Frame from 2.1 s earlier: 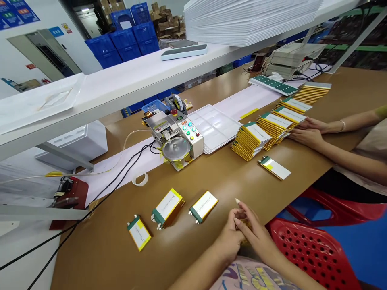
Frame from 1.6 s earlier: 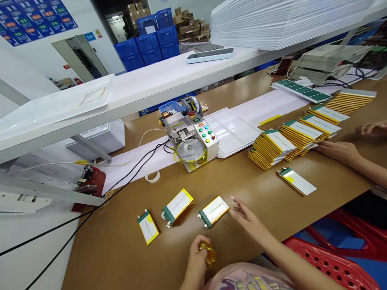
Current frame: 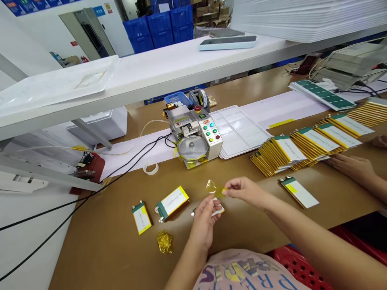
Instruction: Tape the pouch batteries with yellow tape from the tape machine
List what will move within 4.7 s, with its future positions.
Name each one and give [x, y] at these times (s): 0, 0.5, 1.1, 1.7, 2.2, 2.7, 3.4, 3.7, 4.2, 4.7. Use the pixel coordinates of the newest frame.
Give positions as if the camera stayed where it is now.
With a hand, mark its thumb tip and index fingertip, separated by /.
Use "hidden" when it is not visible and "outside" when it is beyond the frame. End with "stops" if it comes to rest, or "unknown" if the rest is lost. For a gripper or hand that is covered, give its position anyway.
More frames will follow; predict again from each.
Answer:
silver pouch battery with green top: [213, 209] [213, 208] [213, 207] [212, 208] [198, 205] [174, 200] [169, 201] stops
silver pouch battery with green top: hidden hidden hidden hidden [212, 212] [212, 212] [212, 207] [213, 207] [210, 207] [185, 199]
strip of yellow tape: [215, 188] [220, 203] [219, 203] [211, 200] [204, 197] [182, 193] [182, 191] [182, 191] [182, 191] hidden
strip of yellow tape: hidden hidden hidden hidden hidden [204, 163] [220, 202] [219, 202] [207, 197] [192, 192]
left hand: [212, 203]/[214, 200] [221, 204]/[220, 204] [217, 219]/[214, 203] [220, 219]/[223, 203] [203, 214]/[200, 196] [180, 206]/[178, 191] [220, 224]/[214, 205] [216, 217]/[215, 201] [223, 223]/[226, 207] [191, 210]/[189, 192]
right hand: [223, 190]/[226, 193] [227, 201]/[225, 198] [223, 200]/[226, 203] [223, 188]/[224, 182] [221, 179]/[213, 182] [204, 159]/[207, 160] [221, 197]/[224, 200] [220, 197]/[223, 200] [221, 187]/[216, 188] [225, 174]/[221, 176]

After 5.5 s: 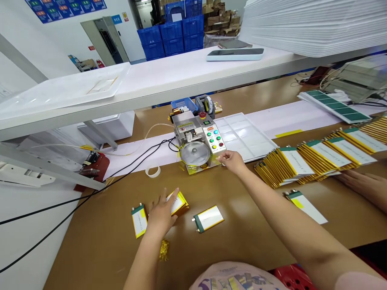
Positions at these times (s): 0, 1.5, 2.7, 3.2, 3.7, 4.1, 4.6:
silver pouch battery with green top: [209, 218] [229, 227] [170, 208] [179, 217] [200, 221] [198, 221] [197, 220]
stack of yellow-edged pouch batteries: [178, 207] [178, 207] [178, 207] [177, 223] [197, 226] stops
strip of yellow tape: [216, 160] [237, 223] [181, 198] [194, 219] [214, 237] [212, 238] [211, 238]
left hand: [174, 212]/[178, 189] [232, 242]/[234, 223] [179, 232]/[186, 233] [171, 230]/[182, 221] [191, 235]/[183, 218] [206, 250]/[207, 241] [200, 239]/[192, 232]
right hand: [217, 160]/[221, 160] [224, 194]/[215, 200] [169, 186]/[168, 197] [179, 215]/[177, 224] [210, 210]/[200, 206] [204, 218]/[201, 199] [203, 218]/[199, 200]

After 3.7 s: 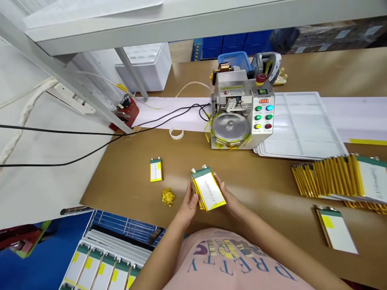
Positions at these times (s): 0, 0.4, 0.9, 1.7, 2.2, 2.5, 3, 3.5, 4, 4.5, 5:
silver pouch battery with green top: [209, 188] [208, 188] [207, 187] [208, 187] [208, 187] [208, 187] [208, 187] [207, 188] [206, 187] [205, 188] [186, 192]
strip of yellow tape: hidden hidden hidden [234, 145] [224, 167] [220, 175] [216, 179] [211, 177] [211, 178] [211, 179] [184, 185]
left hand: [197, 196]/[193, 180] [207, 212]/[211, 206] [205, 202]/[199, 194] [209, 190]/[216, 181] [211, 190]/[216, 181] [211, 191]/[211, 186] [213, 194]/[207, 179] [208, 188]/[202, 180] [205, 186]/[194, 179] [204, 185]/[193, 176] [194, 195]/[174, 177]
right hand: [222, 183]/[212, 176] [214, 187]/[215, 171] [213, 187]/[213, 171] [237, 143]/[238, 148] [232, 169]/[232, 172] [222, 173]/[225, 173] [218, 177]/[220, 176] [213, 177]/[219, 178] [217, 171]/[215, 175] [214, 174]/[220, 176] [184, 186]/[190, 186]

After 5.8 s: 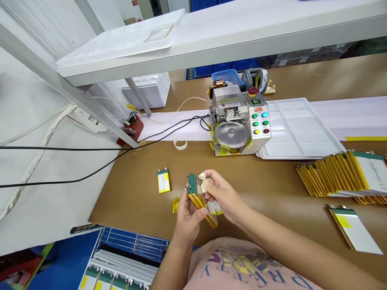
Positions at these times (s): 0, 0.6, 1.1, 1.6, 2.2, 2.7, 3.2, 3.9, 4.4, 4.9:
silver pouch battery with green top: [200, 201] [193, 203] [189, 193] [194, 190] [199, 192] [203, 189] [204, 188] [140, 207] [135, 228] [164, 206]
strip of yellow tape: [191, 195] [185, 200] [190, 201] [199, 199] [204, 191] [212, 189] [222, 172] [188, 207] hidden hidden
left hand: [204, 208]/[197, 188] [187, 208]/[194, 189] [195, 209]/[185, 179] [205, 206]/[187, 173] [211, 202]/[191, 179] [214, 203]/[196, 175] [201, 176]/[195, 166] [135, 196]/[131, 196] [125, 220]/[123, 215] [159, 198]/[157, 193]
right hand: [202, 183]/[202, 181] [209, 185]/[207, 179] [195, 202]/[201, 180] [204, 200]/[209, 182] [214, 192]/[220, 170] [215, 185]/[220, 168] [230, 173]/[239, 161] [187, 212]/[186, 202] [175, 208]/[174, 197] [226, 154]/[230, 154]

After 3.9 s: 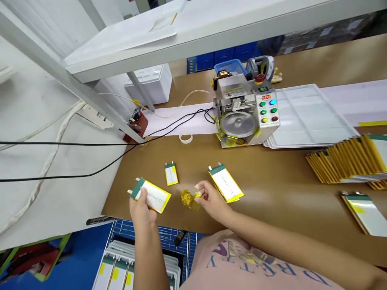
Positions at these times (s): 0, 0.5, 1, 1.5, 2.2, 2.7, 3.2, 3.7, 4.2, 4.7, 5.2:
silver pouch battery with green top: [151, 196] [148, 215] [174, 196] [196, 187] [204, 193] [199, 190] [198, 185] [194, 186] [198, 189] [177, 182] [170, 174]
strip of yellow tape: hidden hidden [233, 145] [214, 150] [208, 182] [204, 179] [203, 177] [194, 176] [195, 178] [177, 175] [172, 169]
left hand: [146, 185]/[142, 185] [137, 208]/[135, 204] [168, 187]/[166, 183] [190, 178]/[187, 173] [203, 181]/[201, 175] [199, 180]/[193, 174] [199, 175]/[191, 172] [194, 176]/[186, 171] [194, 181]/[188, 173] [177, 176]/[174, 174] [168, 169]/[167, 169]
right hand: [196, 199]/[195, 190] [184, 198]/[182, 188] [233, 142]/[237, 143] [217, 153]/[220, 151] [215, 184]/[218, 181] [216, 160]/[222, 160] [206, 173]/[211, 178] [213, 159]/[218, 157] [200, 174]/[202, 166] [226, 167]/[229, 159] [242, 175]/[243, 171]

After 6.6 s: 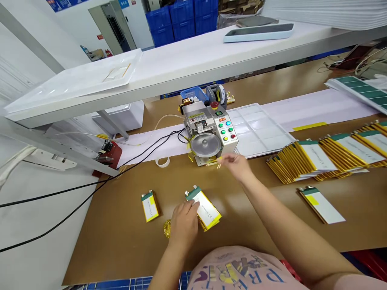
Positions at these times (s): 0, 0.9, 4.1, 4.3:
silver pouch battery with green top: [204, 207] [205, 208] outside hidden
strip of yellow tape: [213, 163] [206, 195] hidden hidden
left hand: [195, 212]/[201, 206] [203, 203]/[193, 207] outside outside
right hand: [217, 161]/[221, 161] [207, 187]/[212, 190] outside/[202, 276] [210, 289]/[205, 264]

